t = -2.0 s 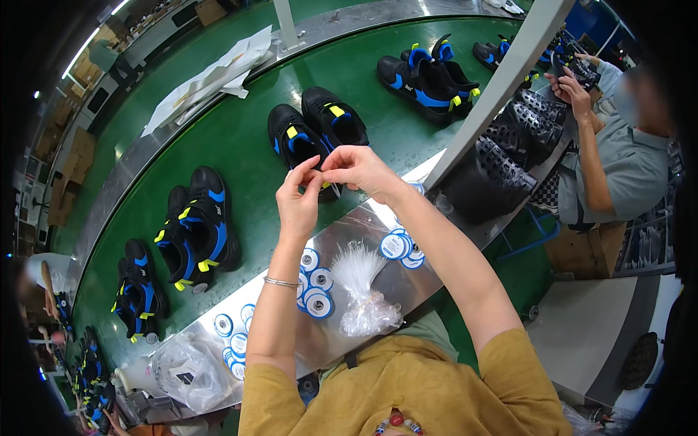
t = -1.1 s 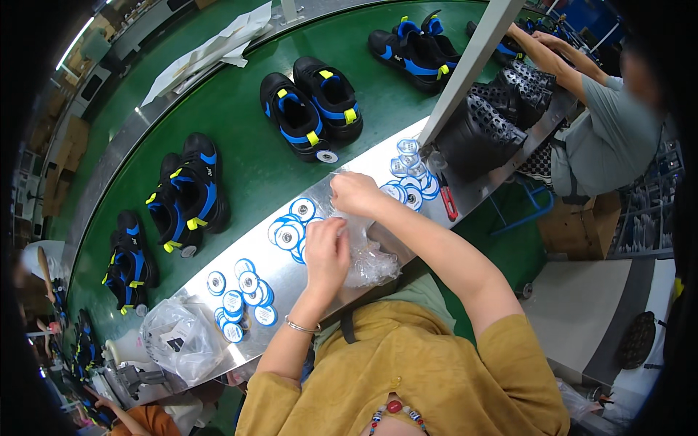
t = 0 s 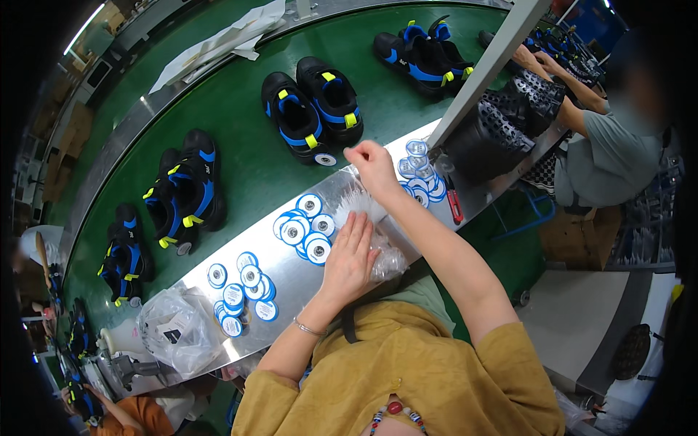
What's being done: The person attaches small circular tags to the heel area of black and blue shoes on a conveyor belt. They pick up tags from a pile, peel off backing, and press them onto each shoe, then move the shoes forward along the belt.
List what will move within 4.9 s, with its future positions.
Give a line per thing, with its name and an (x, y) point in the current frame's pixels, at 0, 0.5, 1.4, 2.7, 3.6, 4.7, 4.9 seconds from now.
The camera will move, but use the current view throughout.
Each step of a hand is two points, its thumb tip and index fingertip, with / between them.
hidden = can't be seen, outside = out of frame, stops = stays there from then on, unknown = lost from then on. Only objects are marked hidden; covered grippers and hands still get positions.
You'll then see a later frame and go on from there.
round blue and white tag: (310, 205) (310, 205) (321, 200) (337, 181) (364, 164) hidden hidden
thin clear plastic fastener: (351, 167) (354, 138) (364, 160) (344, 175) (358, 158) (434, 142) (438, 143)
left hand: (373, 250)/(368, 222) (377, 255)/(372, 230) (324, 202)/(312, 190) (327, 179)/(327, 178) (352, 166)/(353, 164) (426, 90)/(423, 73) (425, 90)/(423, 76)
right hand: (344, 152)/(352, 158) (351, 132)/(357, 142) (373, 148)/(366, 157) (347, 176)/(351, 176) (366, 160)/(367, 160) (441, 140)/(439, 141) (446, 142)/(444, 143)

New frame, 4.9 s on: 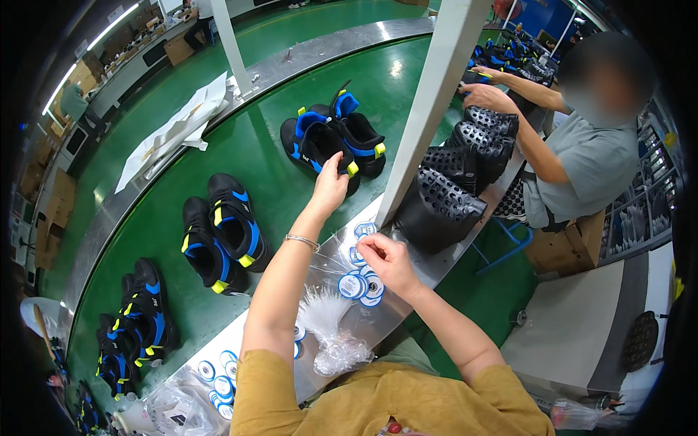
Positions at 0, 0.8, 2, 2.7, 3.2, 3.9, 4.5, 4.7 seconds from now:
black and blue shoe: (318, 150) (309, 178) (296, 182) (296, 182) (296, 182) (290, 194) (285, 207) (285, 208)
round blue and white tag: hidden hidden (310, 222) (303, 228) (297, 232) (290, 239) stops
thin clear plastic fastener: (351, 251) (328, 206) (315, 204) (300, 207) (298, 210) hidden hidden hidden
left hand: (342, 174)/(340, 156) (311, 208)/(312, 207) (306, 204)/(308, 205) (297, 214)/(298, 196) (294, 215)/(290, 194) (264, 180)/(256, 172) (271, 180)/(267, 153) (266, 190)/(276, 185)
right hand: (359, 248)/(359, 248) (342, 209)/(343, 210) (319, 194)/(319, 194) (302, 205)/(305, 206) (302, 208)/(302, 211) (309, 187)/(308, 180) (290, 180)/(298, 175) (298, 175)/(304, 174)

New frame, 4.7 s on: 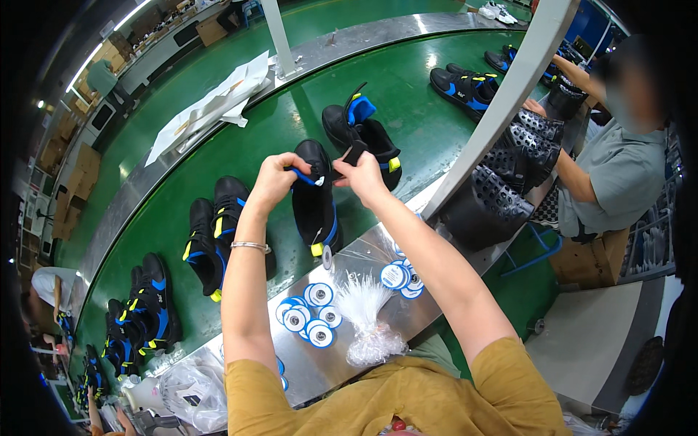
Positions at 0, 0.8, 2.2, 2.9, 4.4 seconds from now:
black and blue shoe: (315, 199) (308, 206) (306, 214) (299, 217) (247, 217)
black and blue shoe: (366, 140) (366, 140) (366, 140) (366, 140) (322, 182)
left hand: (294, 178)/(305, 173) (296, 209)/(288, 193) (311, 236)/(303, 208) (308, 240)/(302, 209) (304, 183)/(299, 165)
right hand: (330, 163)/(337, 164) (300, 196)/(295, 181) (332, 205)/(322, 195) (333, 221)/(312, 206) (341, 177)/(332, 167)

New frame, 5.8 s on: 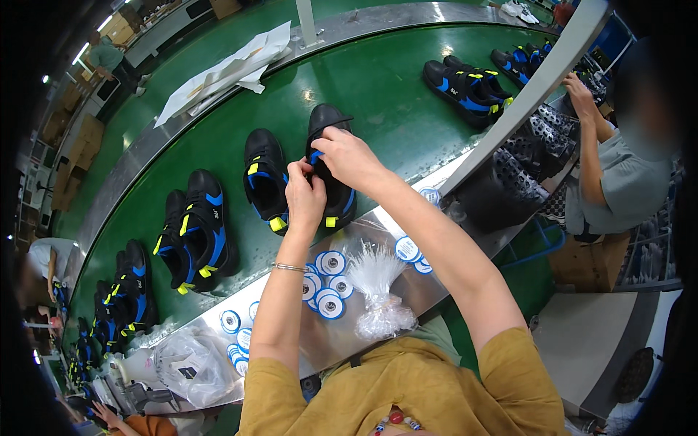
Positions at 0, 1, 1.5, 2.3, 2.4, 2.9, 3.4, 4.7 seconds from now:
black and blue shoe: (332, 169) (315, 169) (304, 174) (298, 175) (297, 175) (277, 187) stops
thin clear plastic fastener: hidden hidden hidden hidden hidden hidden (363, 235) (364, 196)
left hand: (314, 175)/(306, 163) (292, 189)/(295, 174) (276, 205)/(277, 189) (270, 197)/(270, 181) (268, 188)/(268, 170) (272, 194)/(264, 181) (379, 297)/(378, 285) (384, 307)/(390, 292)
right hand: (326, 158)/(319, 149) (332, 147)/(329, 147) (327, 176)/(325, 173) (323, 184)/(327, 188) (339, 176)/(342, 182) (372, 236)/(380, 237) (363, 235)/(365, 233) (373, 168)/(371, 171)

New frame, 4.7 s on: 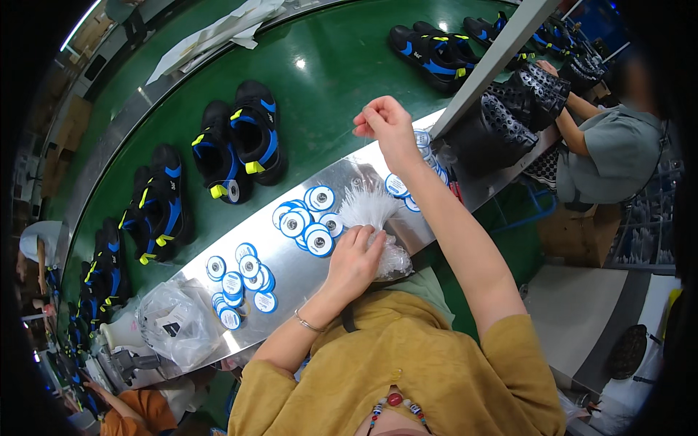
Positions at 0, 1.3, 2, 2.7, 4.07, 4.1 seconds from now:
black and blue shoe: (425, 59) (425, 59) (425, 59) (425, 59) (407, 50) (405, 50)
round blue and white tag: (321, 198) (324, 189) (328, 179) (327, 187) hidden hidden
thin clear plastic fastener: (358, 133) (340, 181) (336, 178) (327, 181) (403, 145) (404, 145)
left hand: (377, 250)/(383, 233) (323, 182)/(320, 183) (326, 192)/(329, 184) (324, 192)/(321, 191) (416, 82)/(417, 60) (417, 83)/(418, 62)
right hand: (367, 106)/(365, 109) (344, 182)/(348, 183) (339, 179)/(338, 175) (333, 185)/(330, 180) (409, 149)/(407, 148) (411, 148)/(409, 148)

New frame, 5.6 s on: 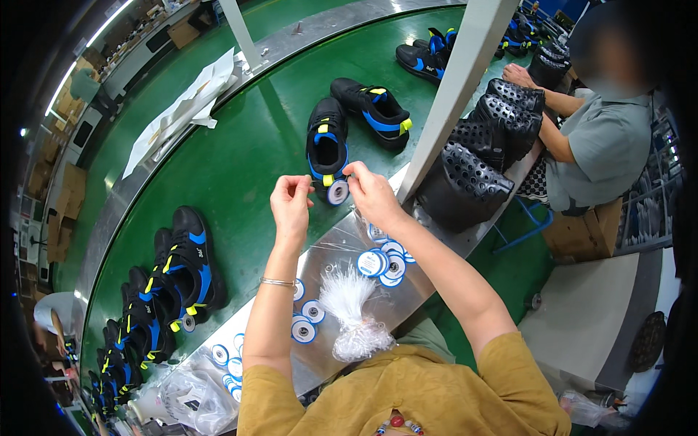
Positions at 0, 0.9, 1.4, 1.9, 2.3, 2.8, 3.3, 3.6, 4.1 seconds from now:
black and blue shoe: (327, 142) (327, 142) (327, 142) (327, 142) (327, 142) (305, 146) (311, 158) stops
round blue and white tag: (338, 193) (328, 193) (321, 196) (317, 201) (313, 202) (331, 180) (332, 196) stops
thin clear plastic fastener: (325, 182) (323, 176) (311, 179) (306, 182) (305, 184) hidden hidden hidden hidden
thin clear plastic fastener: hidden hidden hidden hidden hidden hidden hidden (332, 252) (343, 207)
left hand: (309, 176)/(310, 180) (313, 174)/(313, 179) (308, 187)/(310, 166) (303, 188)/(300, 166) (303, 189)/(301, 168) (320, 173)/(311, 156) (311, 265)/(306, 251) (366, 307)/(362, 283) (345, 292)/(343, 275)
right hand: (349, 178)/(348, 171) (328, 172)/(328, 171) (314, 177)/(319, 176) (311, 180)/(313, 183) (308, 181)/(307, 185) (339, 187)/(336, 187) (334, 256)/(341, 253) (332, 248)/(339, 247) (351, 192)/(346, 200)

